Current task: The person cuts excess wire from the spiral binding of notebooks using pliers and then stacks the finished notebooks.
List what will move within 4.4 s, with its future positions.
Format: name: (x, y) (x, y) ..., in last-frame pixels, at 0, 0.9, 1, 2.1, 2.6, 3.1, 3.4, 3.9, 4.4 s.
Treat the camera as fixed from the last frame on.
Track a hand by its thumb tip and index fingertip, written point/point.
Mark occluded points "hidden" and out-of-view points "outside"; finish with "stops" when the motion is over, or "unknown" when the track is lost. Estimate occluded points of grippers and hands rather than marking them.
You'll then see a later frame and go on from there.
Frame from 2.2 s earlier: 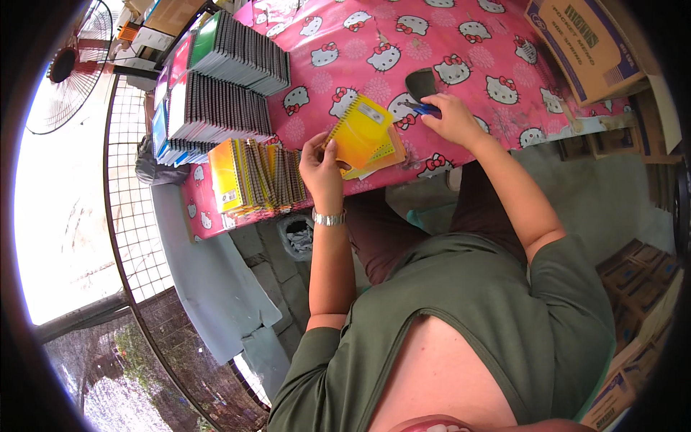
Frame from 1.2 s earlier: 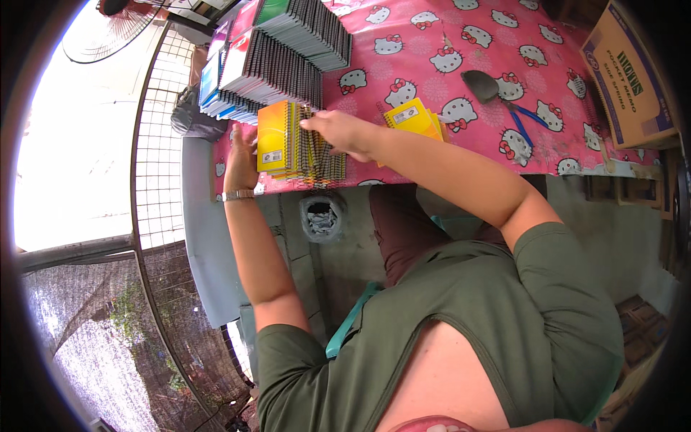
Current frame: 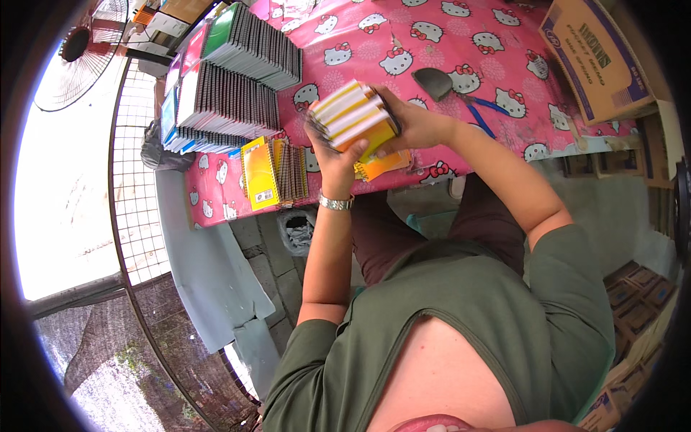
bundle of yellow spiral notebooks: (352, 120) (326, 61) (334, 62) (357, 77) stops
bundle of yellow spiral notebooks: (267, 172) (267, 172) (266, 172) (263, 177) (248, 154) (369, 115) (367, 124) (329, 49) (335, 57)
left hand: (370, 142)/(318, 105) (298, 38)/(299, 55) (288, 38)/(284, 54) (246, 162)/(260, 166) (248, 154)/(250, 138) (378, 153)/(321, 116) (379, 151)/(354, 128) (309, 36)/(324, 54) (321, 44)/(319, 68)
right hand: (379, 156)/(358, 84) (328, 65)/(334, 59) (332, 66)/(339, 64) (261, 177)/(285, 167) (269, 174)/(280, 115) (376, 161)/(368, 88) (374, 163)/(368, 98) (326, 49)/(340, 47) (329, 41)/(357, 43)

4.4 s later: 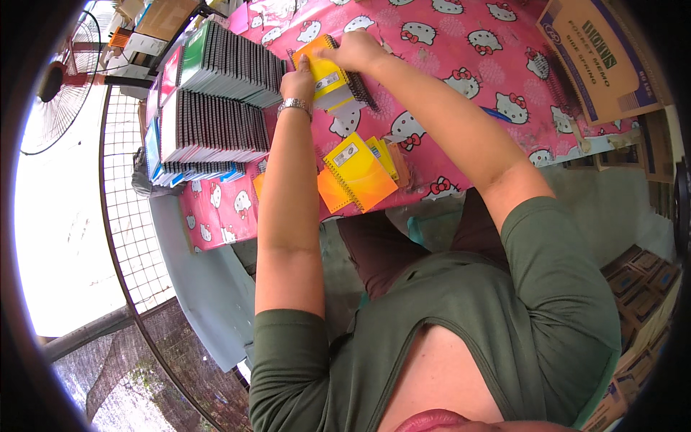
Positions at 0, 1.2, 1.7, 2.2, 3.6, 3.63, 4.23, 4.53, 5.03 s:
yellow spiral notebook: (361, 171) (361, 171) (361, 171) (361, 171) (361, 171) (361, 171) (349, 177) (282, 201) (308, 204)
bundle of yellow spiral notebooks: (323, 72) (345, 90) stops
bundle of yellow spiral notebooks: (259, 186) (261, 199) (358, 158) (353, 156) (306, 62) (304, 63) (312, 57) stops
left hand: (307, 53)/(307, 78) (252, 200)/(259, 182) (355, 185)/(311, 141) (362, 184)/(354, 162) (285, 52)/(303, 53) (281, 54)/(300, 55) (312, 167)/(305, 159) (257, 191)/(256, 183) (356, 198)/(360, 183)
right hand: (316, 52)/(346, 49) (277, 211)/(288, 168) (379, 190)/(356, 106) (368, 191)/(358, 121) (289, 24)/(286, 55) (282, 30)/(282, 58) (534, 88)/(542, 79) (550, 80)/(549, 67) (485, 98)/(486, 84)

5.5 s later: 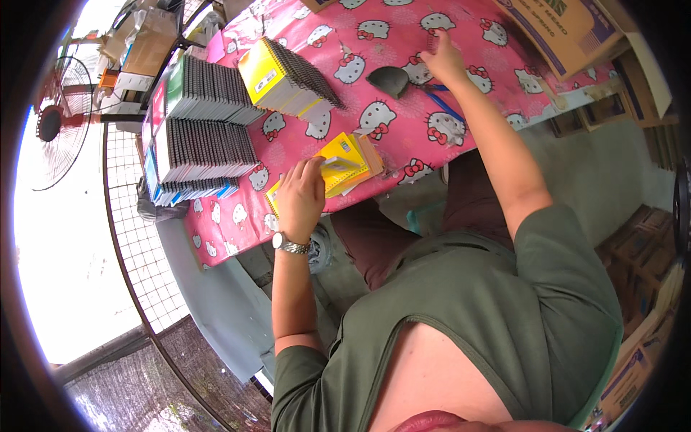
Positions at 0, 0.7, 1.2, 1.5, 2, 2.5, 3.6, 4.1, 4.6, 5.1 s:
blue-handled pliers: (438, 96) (438, 96) (438, 96) (438, 96) (438, 96) (438, 96) (438, 96) (438, 96) (394, 129) (318, 200)
dark curved rubber pad: (389, 81) (389, 81) (389, 81) (378, 94) (354, 126) (347, 154) (335, 148) (403, 66) stops
yellow spiral notebook: (329, 165) (331, 164) (336, 162) (338, 162) (333, 167) (338, 167) (346, 166) (327, 150) (329, 156) (330, 155)
left hand: (323, 178)/(324, 163) (338, 163)/(332, 157) (346, 160)/(339, 147) (345, 165)/(341, 154) (342, 169)/(328, 161) (347, 173)/(328, 160) (328, 168)/(319, 161) (307, 170)/(306, 171) (304, 176)/(302, 172) (309, 185)/(304, 173)
right hand: (423, 47)/(435, 30) (359, 149)/(350, 148) (356, 159)/(353, 139) (378, 94)/(364, 80) (363, 137)/(346, 128) (358, 163)/(341, 158) (346, 158)/(331, 153) (406, 82)/(413, 40) (416, 135)/(396, 121) (352, 211)/(329, 178)

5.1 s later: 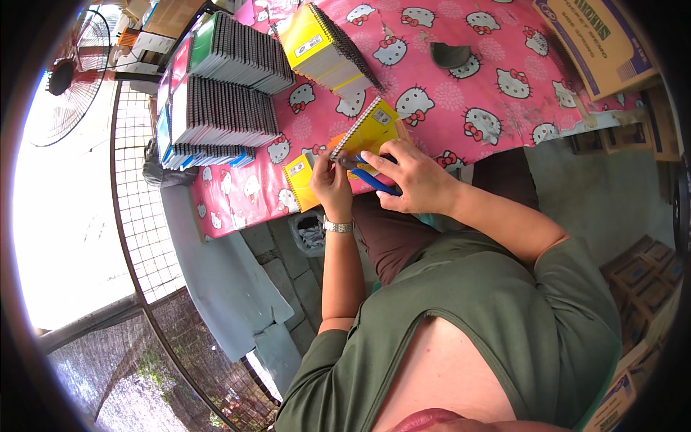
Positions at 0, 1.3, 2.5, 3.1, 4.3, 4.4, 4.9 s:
blue-handled pliers: (365, 173) (473, 112) stops
dark curved rubber pad: (450, 55) (450, 55) (450, 55) (450, 55) (410, 126) (402, 129) (392, 109)
yellow spiral notebook: (365, 132) (306, 179) stops
left hand: (337, 159)/(334, 146) (383, 168)/(378, 149) (379, 141)/(372, 136) (383, 149)/(378, 137) (384, 157)/(371, 145) (384, 158)/(370, 145) (378, 150)/(362, 144)
right hand: (383, 193)/(367, 154) (550, 45)/(551, 41) (400, 139)/(389, 132) (395, 99)/(398, 87) (411, 137)/(386, 135) (411, 138)/(386, 135) (402, 119)/(378, 112)

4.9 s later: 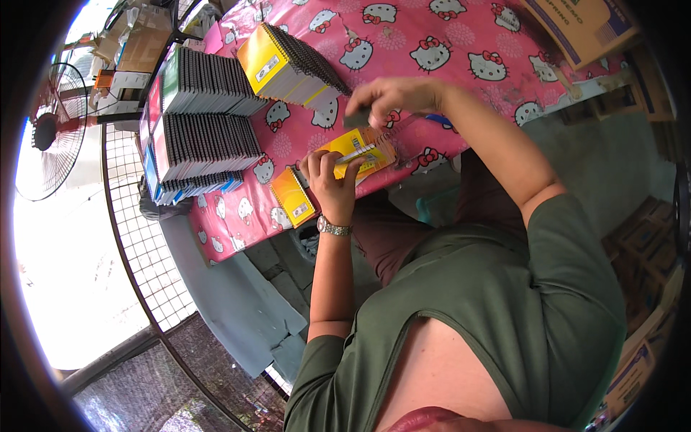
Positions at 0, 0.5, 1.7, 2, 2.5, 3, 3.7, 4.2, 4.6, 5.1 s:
blue-handled pliers: (435, 118) (435, 118) (435, 118) (435, 118) (435, 118) (435, 118) (442, 118) (361, 183) (350, 183) (425, 127)
dark curved rubber pad: (360, 118) (438, 52) stops
yellow spiral notebook: (348, 158) (344, 159) (331, 157) (331, 158) (330, 159) (322, 167) (346, 137) (346, 136) (345, 138) (285, 196)
left hand: (357, 158)/(339, 155) (356, 157)/(339, 154) (335, 160)/(323, 159) (342, 157)/(332, 157) (338, 159)/(328, 155) (336, 161)/(313, 153) (329, 156)/(326, 157) (326, 162)/(325, 159) (330, 167)/(324, 162) (277, 218)/(280, 218)
right hand: (373, 124)/(351, 120) (359, 151)/(361, 142) (340, 152)/(343, 142) (351, 156)/(355, 139) (357, 155)/(348, 145) (348, 164)/(341, 156) (454, 134)/(449, 103) (378, 200)/(360, 164) (367, 193)/(345, 167) (430, 132)/(426, 108)

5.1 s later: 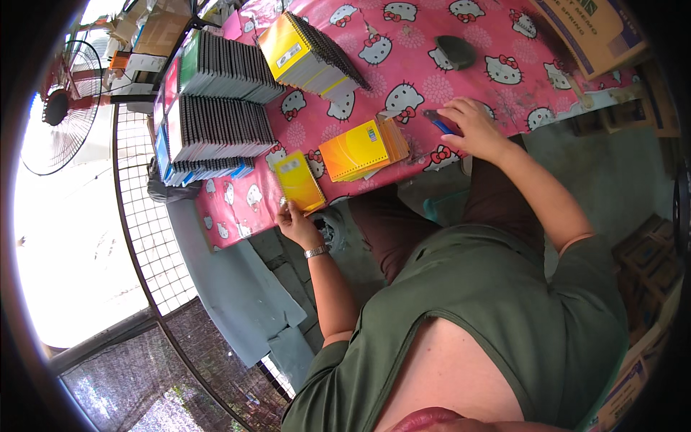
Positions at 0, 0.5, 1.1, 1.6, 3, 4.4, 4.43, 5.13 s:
dark curved rubber pad: (455, 52) (455, 52) (455, 52) (455, 52) (455, 52) (403, 132) (404, 135) (387, 128)
yellow spiral notebook: (353, 150) (357, 146) (359, 147) (361, 150) (361, 152) (369, 155) (368, 156) (372, 149)
left hand: (289, 203)/(291, 204) (386, 162)/(382, 147) (364, 147)/(363, 135) (377, 154)/(375, 143) (378, 153)/(372, 142) (382, 162)/(370, 147) (382, 162)/(370, 147) (368, 154)/(357, 140)
right hand: (446, 129)/(444, 106) (547, 49)/(548, 40) (414, 198)/(411, 196) (410, 133)/(398, 124) (406, 153)/(388, 132) (395, 155)/(384, 150) (395, 154)/(383, 149) (377, 146)/(374, 138)

